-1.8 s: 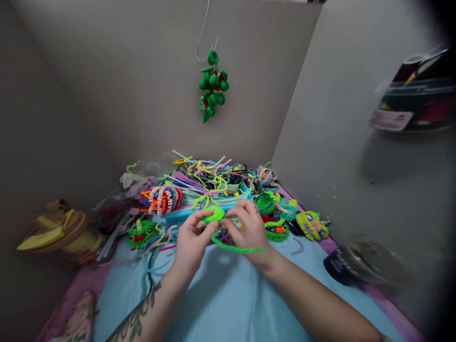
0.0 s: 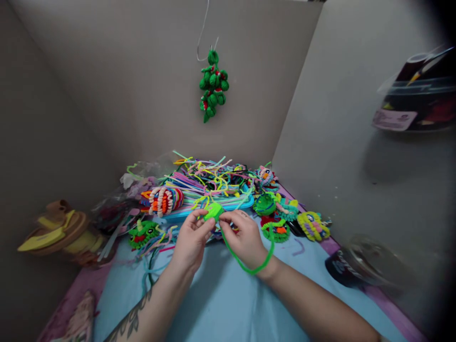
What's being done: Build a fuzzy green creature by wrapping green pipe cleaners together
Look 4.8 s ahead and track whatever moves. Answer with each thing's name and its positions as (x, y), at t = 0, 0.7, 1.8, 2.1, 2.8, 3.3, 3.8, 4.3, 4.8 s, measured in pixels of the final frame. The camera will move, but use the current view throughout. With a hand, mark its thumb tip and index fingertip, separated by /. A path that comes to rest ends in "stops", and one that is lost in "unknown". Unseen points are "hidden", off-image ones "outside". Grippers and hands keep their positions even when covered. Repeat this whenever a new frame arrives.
green pipe cleaner: (253, 272) (245, 245) (236, 209) (237, 213) (240, 215) (237, 221) (226, 216) (223, 214) (240, 201)
right hand: (223, 222)/(217, 223) (224, 222)/(223, 229) (220, 221)/(220, 218) (220, 222)/(219, 223) (224, 223)/(219, 224) (220, 225)/(219, 228) (221, 223)/(225, 233) (224, 216)/(225, 218) (234, 206)/(238, 211)

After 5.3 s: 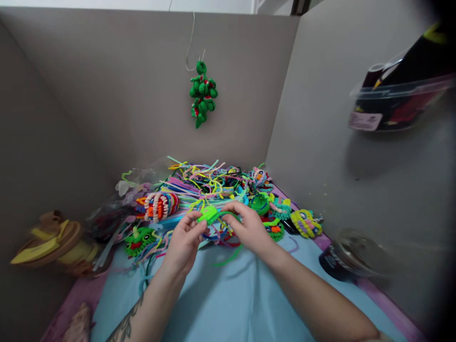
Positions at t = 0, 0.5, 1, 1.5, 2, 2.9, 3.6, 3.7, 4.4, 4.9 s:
lime green pipe cleaner ball: (208, 215) (210, 216) (217, 207) (215, 206) (213, 216) (208, 232) (197, 222) (192, 218) (196, 227) (200, 226)
green pipe cleaner: (239, 223) (238, 246) (230, 239) (229, 236) (229, 243) (227, 257) (220, 232) (219, 220) (222, 222) (225, 235)
left hand: (207, 222)/(200, 215) (207, 225)/(201, 217) (212, 226)/(211, 226) (214, 228)/(215, 231) (209, 232)/(213, 218) (214, 243)/(217, 221) (204, 228)/(203, 212) (201, 224)/(198, 208) (203, 234)/(205, 219) (204, 236)/(209, 218)
right hand: (224, 215)/(220, 211) (219, 220)/(218, 218) (225, 209)/(225, 213) (224, 210)/(224, 217) (216, 223)/(215, 228) (216, 233)/(215, 238) (224, 220)/(222, 222) (223, 221)/(220, 221) (232, 216)/(222, 218) (213, 229)/(211, 229)

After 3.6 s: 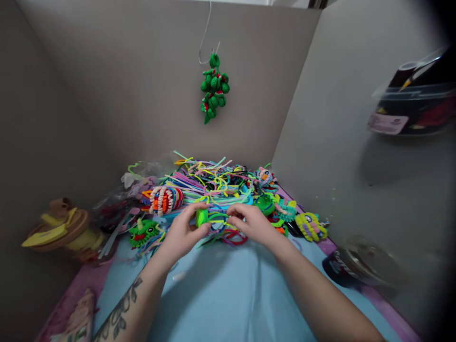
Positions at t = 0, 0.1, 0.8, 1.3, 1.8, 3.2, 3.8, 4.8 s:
lime green pipe cleaner ball: (202, 218) (198, 214) (201, 222) (205, 222) (206, 224) (196, 209) (211, 219) (216, 223)
green pipe cleaner: (224, 229) (224, 217) (229, 219) (230, 232) (234, 230) (199, 265) (212, 269) (232, 287)
left hand: (209, 224)/(208, 208) (206, 220)/(204, 204) (208, 230)/(210, 215) (209, 232)/(215, 215) (211, 233)/(217, 216) (203, 209)/(195, 203) (219, 226)/(212, 208) (221, 232)/(220, 211)
right hand: (229, 218)/(227, 219) (228, 218)/(225, 219) (239, 214)/(229, 215) (219, 226)/(216, 226) (225, 219)/(222, 219) outside (224, 224)/(219, 221) (226, 221)/(224, 221)

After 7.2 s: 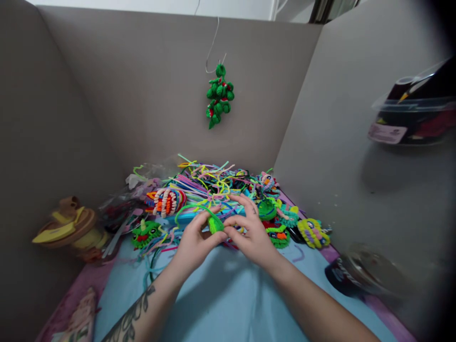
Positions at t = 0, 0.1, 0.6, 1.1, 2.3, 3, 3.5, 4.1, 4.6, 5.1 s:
lime green pipe cleaner ball: (215, 225) (216, 226) (217, 229) (220, 234) (222, 243) (213, 231) (218, 227) (208, 224) (202, 216) (212, 224)
green pipe cleaner: (208, 211) (208, 211) (212, 212) (228, 208) (238, 227) (247, 222) (243, 235) (218, 210) (213, 207) (201, 258)
left hand: (226, 233)/(222, 210) (227, 233)/(222, 210) (222, 234)/(224, 212) (224, 241)/(228, 221) (226, 252)/(238, 232) (217, 238)/(226, 217) (217, 239)/(232, 220) (216, 229)/(216, 209) (209, 220)/(207, 204) (206, 232)/(216, 215)
right hand: (228, 228)/(224, 230) (227, 226)/(225, 228) (229, 228)/(225, 234) (230, 224)/(231, 229) (242, 216)/(231, 217) (246, 212)/(239, 213) (230, 229)/(225, 216) (231, 240)/(219, 238) (239, 236)/(221, 235) (234, 230)/(224, 234)

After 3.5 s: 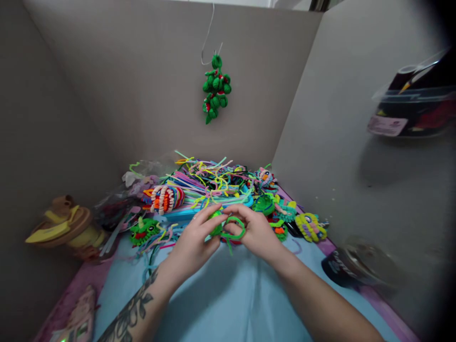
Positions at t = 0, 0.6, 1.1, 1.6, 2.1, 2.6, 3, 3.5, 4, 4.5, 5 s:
lime green pipe cleaner ball: (216, 223) (206, 220) (199, 213) (210, 221) (219, 219) (217, 215) (217, 228) (217, 230) (217, 233) (215, 231) (203, 223)
green pipe cleaner: (240, 231) (215, 207) (210, 203) (199, 254) (230, 256) (232, 228) (234, 227) (222, 216) (221, 219) (222, 232) (223, 222)
left hand: (215, 235)/(229, 216) (214, 226)/(214, 206) (207, 217)/(204, 200) (204, 228)/(213, 211) (219, 227)/(220, 210) (215, 222)/(213, 206) (224, 238)/(222, 220) (219, 233)/(216, 219) (220, 236)/(217, 221) (222, 238)/(219, 223) (211, 219)/(212, 215)
right hand: (228, 225)/(222, 212) (228, 236)/(216, 234) (236, 232)/(218, 232) (231, 226)/(222, 230) (231, 220)/(224, 215) (229, 224)/(226, 218) (233, 223)/(227, 220) (231, 223)/(225, 219) (225, 224)/(221, 225) (224, 224)/(223, 231) (242, 218)/(237, 223)

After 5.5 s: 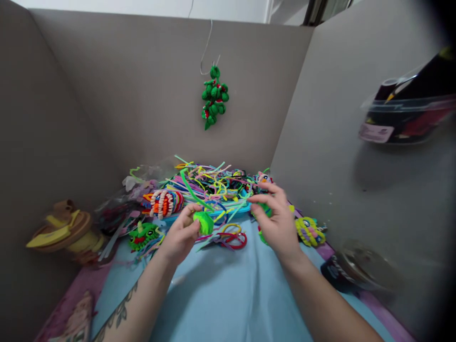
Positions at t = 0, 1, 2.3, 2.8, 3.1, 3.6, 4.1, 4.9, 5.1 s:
lime green pipe cleaner ball: (203, 224) (216, 225) (217, 231) (218, 234) (217, 232) (215, 234) (217, 237) (214, 235) (209, 229)
green pipe cleaner: (192, 192) (220, 212) (219, 204) (217, 206) (216, 211) (220, 229) (222, 231) (219, 230) (212, 223)
left hand: (201, 221)/(201, 210) (213, 227)/(205, 211) (216, 225)/(220, 223) (219, 232)/(221, 228) (215, 229)/(219, 225) (213, 228)/(219, 225) (216, 234)/(220, 231) (215, 234)/(217, 225) (207, 227)/(212, 216)
right hand: (252, 205)/(248, 195) (223, 226)/(227, 229) (224, 232)/(228, 232) (223, 222)/(226, 225) (224, 222)/(225, 222) (229, 229)/(220, 229) (228, 234)/(222, 234) (227, 230)/(223, 234) (230, 225)/(225, 226)

